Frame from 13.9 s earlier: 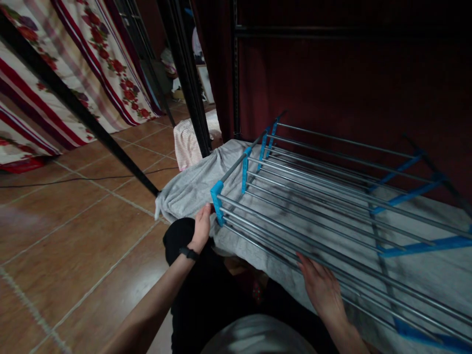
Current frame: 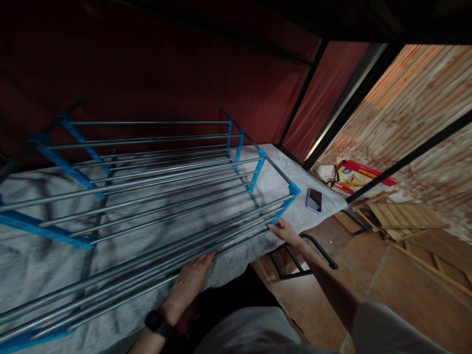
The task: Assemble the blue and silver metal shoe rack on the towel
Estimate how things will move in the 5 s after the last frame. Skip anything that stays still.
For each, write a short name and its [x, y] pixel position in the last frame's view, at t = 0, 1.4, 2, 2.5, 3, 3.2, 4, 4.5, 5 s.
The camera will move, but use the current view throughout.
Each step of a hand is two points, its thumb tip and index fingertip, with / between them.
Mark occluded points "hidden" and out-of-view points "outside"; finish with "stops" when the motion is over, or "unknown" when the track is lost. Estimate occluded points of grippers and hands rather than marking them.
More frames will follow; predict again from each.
left hand: [207, 264]/[217, 254] [266, 233]/[271, 228] [265, 231]/[269, 228] [265, 231]/[270, 225] [266, 231]/[270, 223] [265, 231]/[270, 224] [264, 232]/[269, 228] [261, 237]/[264, 231] [245, 236]/[256, 225]

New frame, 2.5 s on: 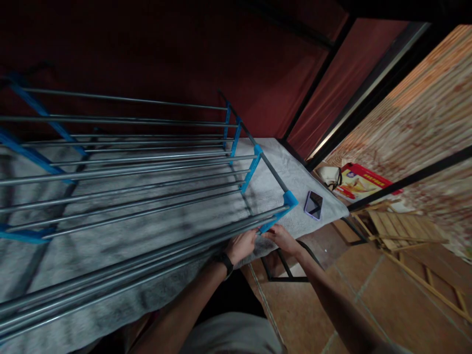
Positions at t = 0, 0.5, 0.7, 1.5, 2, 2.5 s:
left hand: [256, 236]/[261, 230] [256, 237]/[262, 228] [256, 237]/[262, 229] [254, 238]/[260, 233] [250, 243]/[255, 236] [231, 242]/[245, 231]

